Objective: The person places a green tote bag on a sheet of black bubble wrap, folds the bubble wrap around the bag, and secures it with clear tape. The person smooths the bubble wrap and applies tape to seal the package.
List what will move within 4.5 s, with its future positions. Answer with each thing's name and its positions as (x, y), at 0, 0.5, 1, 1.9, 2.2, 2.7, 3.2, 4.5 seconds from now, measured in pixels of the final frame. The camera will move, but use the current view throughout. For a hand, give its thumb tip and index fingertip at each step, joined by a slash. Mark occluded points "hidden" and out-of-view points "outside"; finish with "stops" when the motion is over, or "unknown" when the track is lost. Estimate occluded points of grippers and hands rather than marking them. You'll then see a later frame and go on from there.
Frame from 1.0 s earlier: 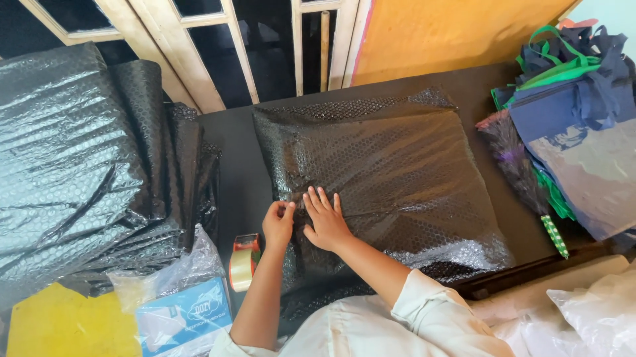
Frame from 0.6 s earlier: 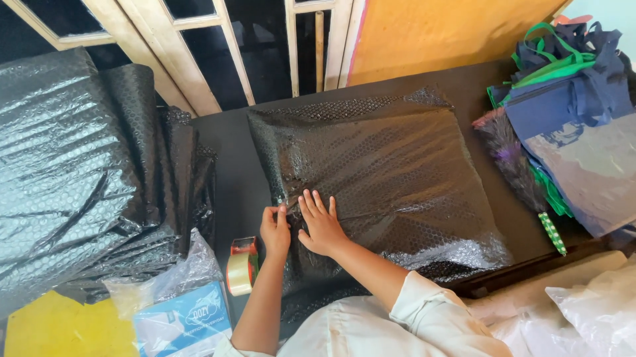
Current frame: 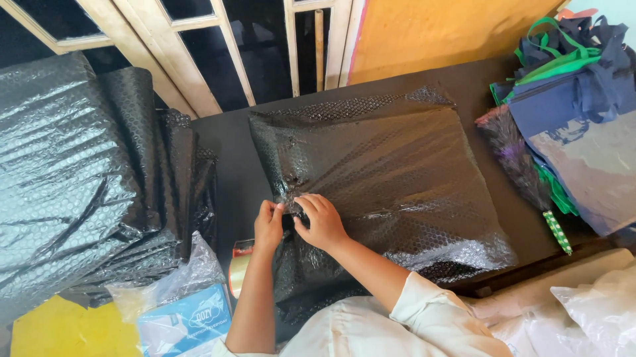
left hand: (279, 205)/(278, 211) (276, 205)/(278, 209) (277, 208)/(279, 214) (296, 220)/(288, 199) (299, 221)/(286, 200) (306, 268)/(280, 250) (323, 255)/(295, 243) (244, 317)/(205, 315)
right hand: (294, 219)/(292, 200) (299, 221)/(291, 203) (297, 225)/(290, 206) (301, 226)/(292, 206) (314, 226)/(308, 200) (486, 224)/(508, 211) (493, 206)/(510, 199) (423, 243)/(424, 220)

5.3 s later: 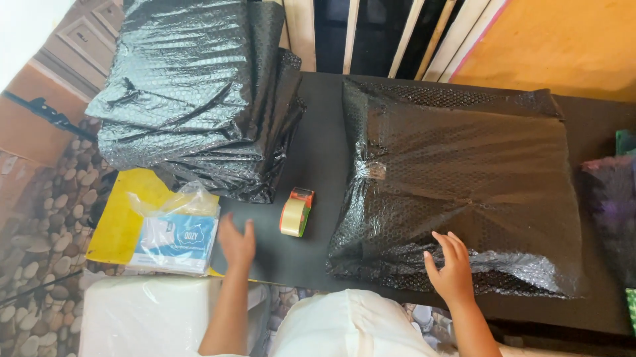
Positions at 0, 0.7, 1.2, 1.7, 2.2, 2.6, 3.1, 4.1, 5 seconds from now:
orange tape dispenser with clear tape roll: (296, 212) (351, 260) (384, 283) (388, 286) (380, 287) (384, 293) (385, 294) (358, 315) (349, 325)
left hand: (249, 222)/(231, 215) (336, 282)/(339, 273) (376, 312)/(375, 308) (388, 319)/(381, 314) (382, 310)/(375, 304) (392, 318)/(377, 320) (400, 330)/(383, 321) (345, 344)/(341, 345) (344, 356)/outside
right hand: (427, 254)/(433, 234) (419, 248)/(405, 225) (431, 256)/(416, 250) (423, 257)/(423, 262) (414, 274)/(417, 275) (416, 274)/(423, 266) (428, 262)/(443, 242) (416, 245)/(425, 222) (396, 258)/(401, 232)

